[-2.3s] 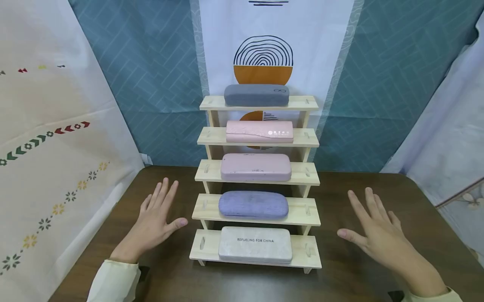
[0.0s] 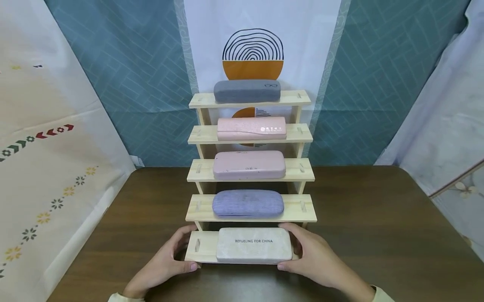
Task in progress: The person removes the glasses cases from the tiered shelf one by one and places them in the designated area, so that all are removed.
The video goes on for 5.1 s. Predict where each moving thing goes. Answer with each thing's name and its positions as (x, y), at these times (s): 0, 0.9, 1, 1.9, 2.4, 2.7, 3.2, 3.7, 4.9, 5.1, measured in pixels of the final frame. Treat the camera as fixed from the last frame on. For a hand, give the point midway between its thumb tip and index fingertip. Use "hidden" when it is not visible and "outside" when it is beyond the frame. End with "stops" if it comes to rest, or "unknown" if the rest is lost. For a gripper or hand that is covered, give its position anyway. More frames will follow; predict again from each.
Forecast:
white glasses case with black lettering: (254, 245) (282, 253) (287, 253) (342, 252) (359, 251) (372, 253) (375, 255) (375, 255) (370, 263) (370, 263)
right hand: (274, 249) (306, 249) (310, 249) (366, 251) (384, 252) (396, 252) (399, 249) (402, 253) (408, 247) (394, 235)

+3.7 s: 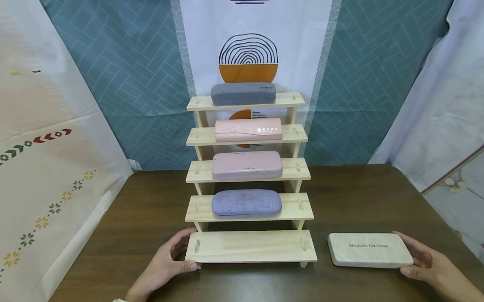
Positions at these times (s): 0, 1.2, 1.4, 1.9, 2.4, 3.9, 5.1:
white glasses case with black lettering: (370, 250) (386, 257) stops
purple fabric glasses case: (247, 203) (247, 203) (247, 203) (247, 203) (247, 203) (255, 203) (312, 197)
right hand: (396, 248) (401, 241) (387, 229) (315, 207) (278, 197) (274, 203) (336, 195)

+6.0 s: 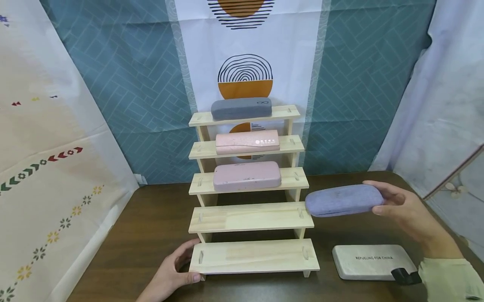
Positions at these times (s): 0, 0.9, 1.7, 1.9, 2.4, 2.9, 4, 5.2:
purple fabric glasses case: (344, 200) (362, 218) (361, 227) (362, 226) (361, 225) (363, 223) (333, 236) (333, 236)
right hand: (368, 196) (376, 211) (379, 228) (378, 229) (376, 223) (373, 226) (379, 218) (278, 165)

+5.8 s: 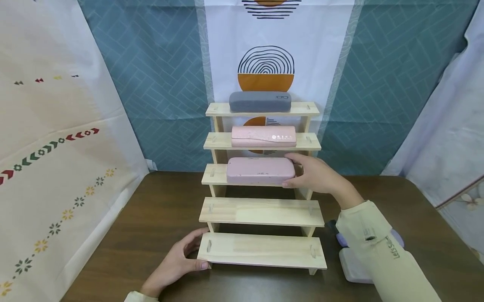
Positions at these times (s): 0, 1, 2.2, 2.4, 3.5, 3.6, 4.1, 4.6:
mauve-pink rounded glasses case: (261, 170) (300, 175) (350, 169) (358, 169) (378, 197) (381, 201) stops
right hand: (282, 170) (322, 176) (372, 174) (379, 176) (394, 197) (395, 200) stops

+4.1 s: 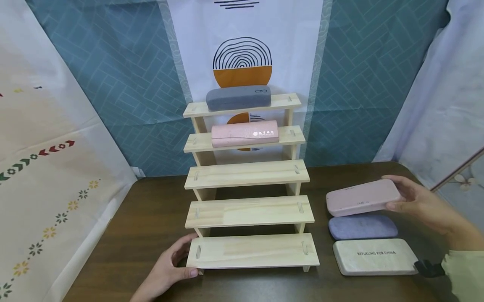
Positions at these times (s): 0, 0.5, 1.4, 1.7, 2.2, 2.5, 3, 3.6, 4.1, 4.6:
mauve-pink rounded glasses case: (364, 197) (363, 197) (357, 204) (355, 204) (353, 208) stops
right hand: (382, 193) (383, 189) (375, 206) (374, 208) (379, 200) (380, 179) (312, 136) (265, 120) (263, 129) (264, 135)

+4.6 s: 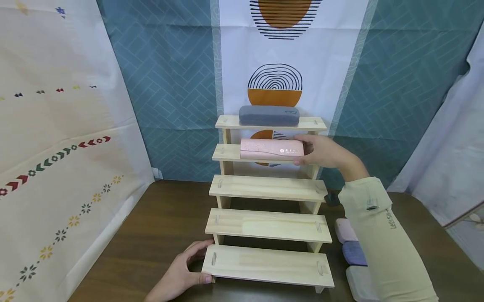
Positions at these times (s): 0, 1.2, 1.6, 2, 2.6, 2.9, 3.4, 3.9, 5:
light pink flap glasses case with logo: (272, 149) (315, 147) (340, 148) (355, 155) (366, 161) (368, 169) (365, 183) (364, 201) (360, 211)
right hand: (289, 151) (337, 146) (365, 150) (378, 157) (388, 165) (391, 170) (386, 184) (381, 198) (376, 210)

